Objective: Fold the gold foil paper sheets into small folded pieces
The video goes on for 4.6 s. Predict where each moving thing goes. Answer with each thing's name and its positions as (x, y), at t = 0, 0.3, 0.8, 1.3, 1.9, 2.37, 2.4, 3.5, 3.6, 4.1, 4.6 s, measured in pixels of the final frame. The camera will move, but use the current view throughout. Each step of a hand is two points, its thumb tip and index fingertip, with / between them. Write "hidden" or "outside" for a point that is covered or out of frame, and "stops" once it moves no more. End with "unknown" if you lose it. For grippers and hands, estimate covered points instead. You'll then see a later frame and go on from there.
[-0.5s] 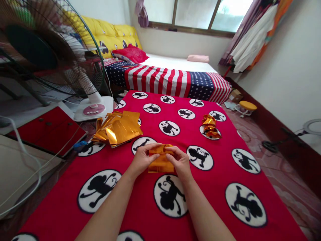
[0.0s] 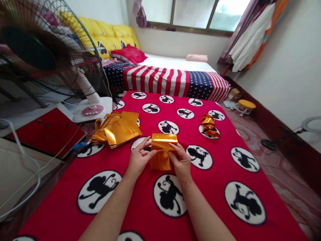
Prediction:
gold foil paper sheet: (162, 153) (160, 158) (160, 161) (159, 161) (160, 160) (160, 155) (160, 154) (161, 156) stops
left hand: (157, 151)/(150, 137) (156, 150)/(154, 139) (158, 156)/(159, 148) (157, 155)/(159, 149) (158, 154)/(159, 152) (157, 153)/(158, 153) (157, 153)/(157, 153) (155, 151)/(155, 152) (155, 151)/(155, 153) stops
right hand: (170, 153)/(169, 145) (167, 155)/(165, 149) (163, 158)/(163, 150) (163, 157)/(163, 151) (165, 155)/(164, 153) (167, 154)/(168, 154) (168, 154)/(168, 154) (169, 153)/(172, 152) (170, 153)/(171, 153) (171, 153)/(175, 153) (171, 153)/(177, 150)

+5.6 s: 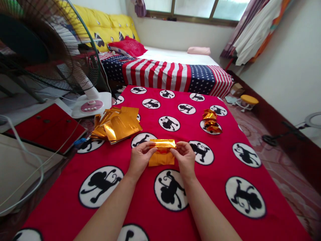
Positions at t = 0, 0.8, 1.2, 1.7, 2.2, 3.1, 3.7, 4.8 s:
gold foil paper sheet: (162, 153) (161, 153) (162, 152) (161, 155) (161, 157) (162, 158) (161, 164) (161, 163)
left hand: (158, 149)/(156, 145) (157, 148)/(156, 147) (156, 148)/(155, 149) (155, 147)/(155, 148) (157, 148)/(157, 149) (158, 149)/(156, 149) (163, 155)/(163, 156) (160, 154)/(161, 156)
right hand: (171, 149)/(177, 145) (171, 149)/(173, 148) (172, 149)/(173, 149) (171, 150)/(172, 150) (170, 151)/(171, 151) (169, 151)/(170, 155) (166, 154)/(167, 157) (165, 155)/(167, 157)

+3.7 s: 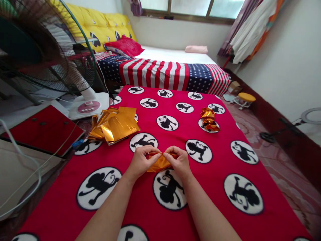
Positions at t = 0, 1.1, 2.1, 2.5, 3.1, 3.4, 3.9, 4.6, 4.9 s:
left hand: (161, 154)/(162, 155) (158, 154)/(159, 156) (155, 149)/(157, 149) (155, 149)/(153, 150) (153, 149)/(152, 151) (152, 149)/(151, 150) (152, 149)/(151, 150) (154, 151)/(152, 150) (153, 152)/(152, 150)
right hand: (164, 154)/(165, 157) (163, 154)/(166, 156) (165, 150)/(166, 149) (166, 151)/(165, 151) (167, 150)/(166, 152) (170, 150)/(168, 151) (160, 148)/(166, 150) (161, 151)/(164, 152) (169, 152)/(166, 151)

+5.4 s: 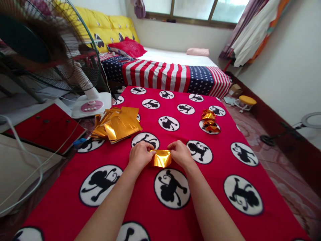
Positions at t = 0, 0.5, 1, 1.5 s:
gold foil paper sheet: (161, 159) (166, 158) (158, 159) (152, 155)
left hand: (154, 151)/(153, 149) (154, 148)/(153, 150) (150, 149)/(152, 149) (176, 170)/(172, 151)
right hand: (175, 152)/(168, 149) (139, 168)/(151, 146) (159, 171)/(167, 151) (163, 171)/(164, 152)

